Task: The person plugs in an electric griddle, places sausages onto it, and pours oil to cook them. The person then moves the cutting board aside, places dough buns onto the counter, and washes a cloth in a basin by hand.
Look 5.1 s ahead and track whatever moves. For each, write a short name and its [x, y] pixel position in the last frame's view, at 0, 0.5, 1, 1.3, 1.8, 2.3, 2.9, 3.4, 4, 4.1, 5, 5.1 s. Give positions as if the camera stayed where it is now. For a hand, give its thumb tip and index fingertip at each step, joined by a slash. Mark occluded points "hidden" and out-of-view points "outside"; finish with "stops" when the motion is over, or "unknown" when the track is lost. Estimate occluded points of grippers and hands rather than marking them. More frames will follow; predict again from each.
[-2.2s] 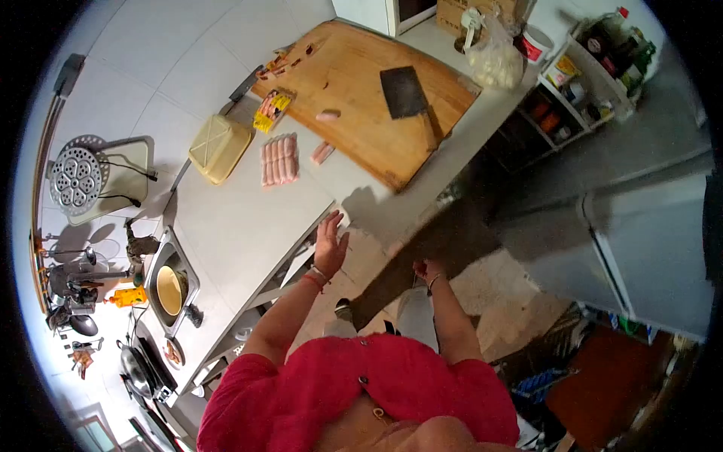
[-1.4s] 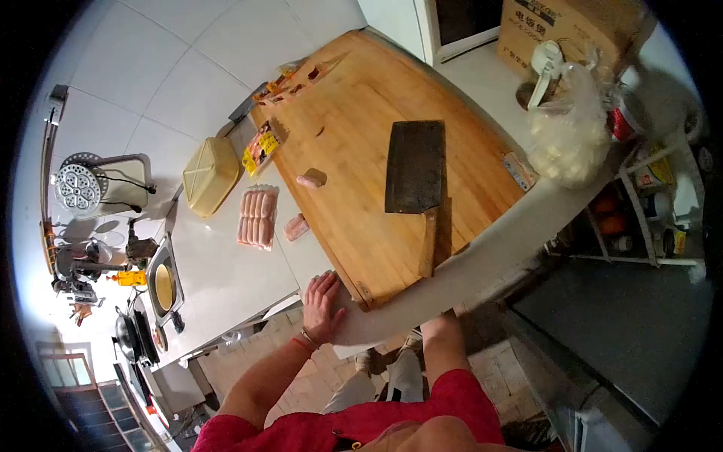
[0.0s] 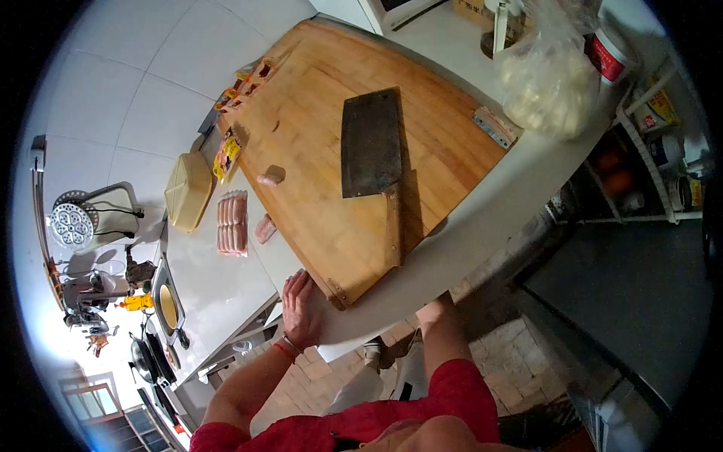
black electric griddle: hidden hidden hidden [438, 296] [439, 301] [456, 308] [430, 379] [351, 438] [220, 387] [212, 366] [182, 298] [183, 295]
left hand: [319, 310]/[312, 280] [318, 310]/[308, 279] [317, 312]/[306, 282] [307, 305]/[287, 284] [359, 313]/[366, 308] [373, 310]/[375, 300] [360, 404]/[375, 398] outside/[302, 437] [195, 426]/[204, 415] [187, 411]/[198, 402] [165, 331]/[172, 325] [165, 327]/[172, 322]
right hand: [432, 258]/[430, 259] [431, 258]/[431, 257] [430, 250]/[432, 248] [440, 281]/[441, 284] [455, 304]/[453, 306] [475, 337]/[478, 336] [463, 441]/[460, 443] outside outside [262, 448]/[266, 446] [203, 355]/[209, 354] [203, 351]/[209, 349]

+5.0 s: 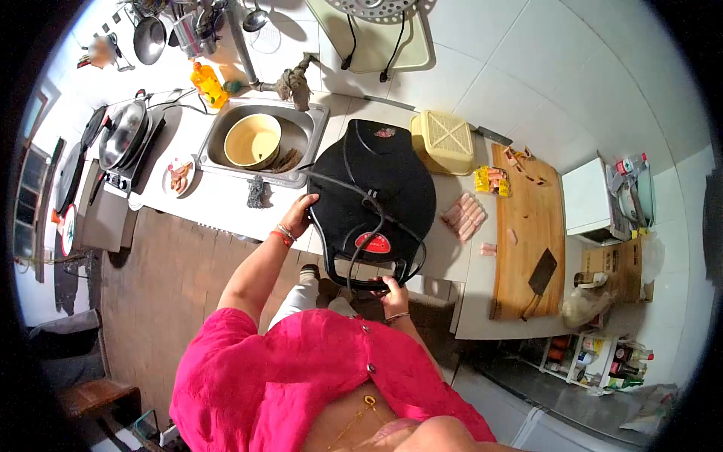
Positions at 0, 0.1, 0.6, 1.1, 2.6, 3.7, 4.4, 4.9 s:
black electric griddle: [372, 198] [372, 195] [373, 181] stops
black power plug with cord: [369, 199] [369, 199] [369, 199] [378, 177] outside outside hidden hidden
left hand: [315, 195]/[322, 197] [314, 190]/[321, 192] [318, 170]/[317, 175] [319, 217]/[309, 204] [350, 203]/[352, 178] [353, 203]/[354, 182] [351, 202]/[352, 183] [346, 268]/[361, 258]
right hand: [386, 277]/[382, 277] [385, 272]/[381, 272] [393, 259]/[389, 274] [377, 189]/[386, 185] outside outside outside/[487, 3] [397, 263]/[398, 264]

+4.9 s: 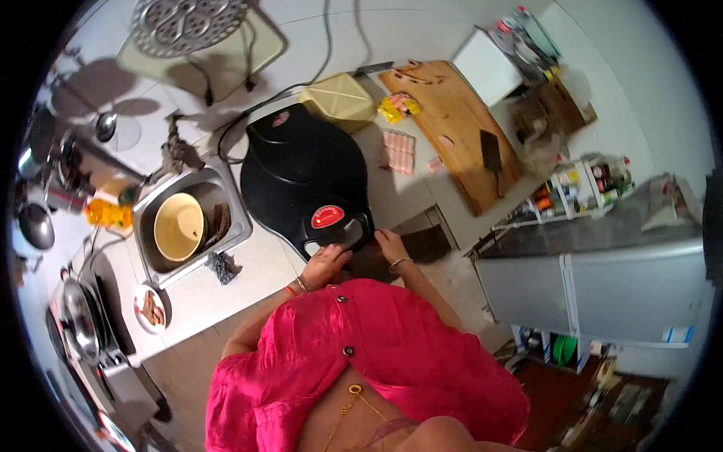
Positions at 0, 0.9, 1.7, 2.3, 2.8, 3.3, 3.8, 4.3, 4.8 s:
black electric griddle: [305, 175] [301, 187] [295, 189] [304, 180] stops
pair of small pink sausages: [435, 164] [435, 164] [440, 158] [423, 160] [344, 197] [317, 199] [308, 191] [299, 183] [290, 176]
left hand: [344, 270]/[349, 253] [269, 69]/[273, 51] [247, 16]/outside [393, 168]/[386, 163] [344, 196]/[342, 192] [322, 200]/[318, 202] [305, 198]/[304, 189] [280, 171]/[276, 168] [313, 200]/[307, 193]
right hand: [377, 232]/[377, 232] [399, 241]/[395, 241] [437, 166]/[436, 158] [425, 157]/[422, 160] [341, 195]/[338, 188] [318, 193]/[321, 193] [312, 193]/[305, 195] [432, 145]/[434, 138] [442, 140]/[441, 136]

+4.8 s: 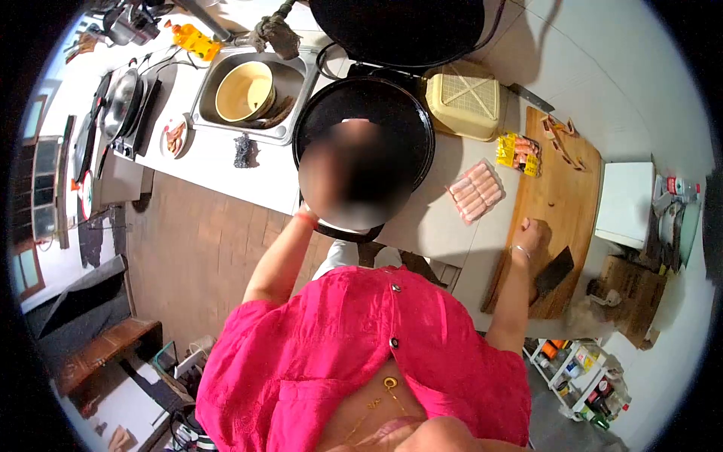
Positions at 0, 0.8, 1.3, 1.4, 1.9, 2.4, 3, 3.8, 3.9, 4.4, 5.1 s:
single small pink sausage: [526, 224] [349, 147] [358, 147] [356, 144] [373, 158] hidden hidden [355, 150] stops
glass oil dispenser with white lid: [603, 296] [603, 296] [603, 296] [603, 296] [603, 296] [604, 294] [610, 284] [421, 197] [416, 188] [411, 175] [399, 145]
left hand: [343, 169]/[343, 158] [330, 201]/[331, 193] [360, 170]/[368, 149] [366, 172]/[374, 151] [382, 191]/[389, 167] [266, 234]/[261, 217] [281, 253]/[277, 245] [286, 290]/[289, 290] [287, 296]/[289, 296] [280, 275]/[281, 274] [288, 281]/[289, 280]
right hand: [525, 223]/[529, 219] [361, 157]/[361, 150] [487, 250]/[480, 249] [493, 257]/[487, 254] [564, 305]/[565, 303] [599, 295]/[599, 301] [607, 293]/[606, 291] [438, 182]/[437, 197] [426, 171]/[428, 187] [418, 155]/[424, 174] [399, 126]/[410, 145]

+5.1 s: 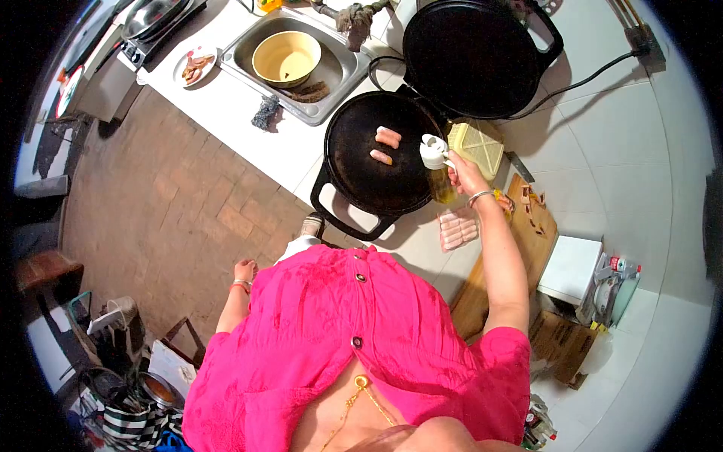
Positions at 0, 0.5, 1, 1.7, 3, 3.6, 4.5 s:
glass oil dispenser with white lid: [438, 167] [437, 161] [422, 154] [423, 167] [524, 295] [533, 278] [533, 278]
left hand: [253, 260]/[254, 260] [253, 263]/[254, 262] [255, 258]/[256, 257] [253, 262]/[255, 262] [424, 241]/[429, 234] [461, 232]/[454, 224] [450, 244]/[451, 234]
right hand: [449, 153]/[448, 171] [444, 145]/[445, 163] [428, 140]/[431, 156] [429, 154]/[433, 170] [523, 303]/[520, 307] [522, 292]/[525, 297] [478, 335]/[485, 336]

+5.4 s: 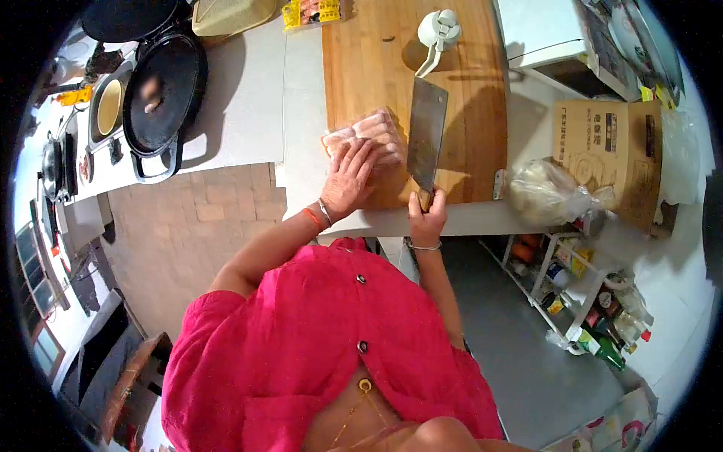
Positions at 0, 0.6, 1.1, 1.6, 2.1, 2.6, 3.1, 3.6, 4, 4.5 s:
cleaver with wooden handle: [426, 138] [403, 129] [388, 101] [350, 63] [440, 145] [429, 130] stops
clear plastic pack of sausages: [364, 140] [362, 141] [359, 144] [355, 140] [358, 141] [358, 148] [327, 162] [300, 158] [308, 155] [343, 172]
left hand: [374, 184]/[377, 152] [370, 177]/[380, 150] [369, 178]/[380, 147] [371, 175]/[378, 150] [371, 170]/[352, 121] [359, 173]/[341, 127] [325, 190]/[286, 136] [298, 192]/[246, 135] [305, 194]/[261, 133] [349, 212]/[303, 154]
right hand: [413, 194]/[423, 189] [408, 182]/[418, 178] [395, 149]/[412, 135] [367, 108]/[380, 93] [442, 196]/[455, 185] [427, 170]/[444, 160] [317, 143]/[331, 149] [278, 139]/[288, 149] [307, 176]/[313, 181] [362, 196]/[357, 201]

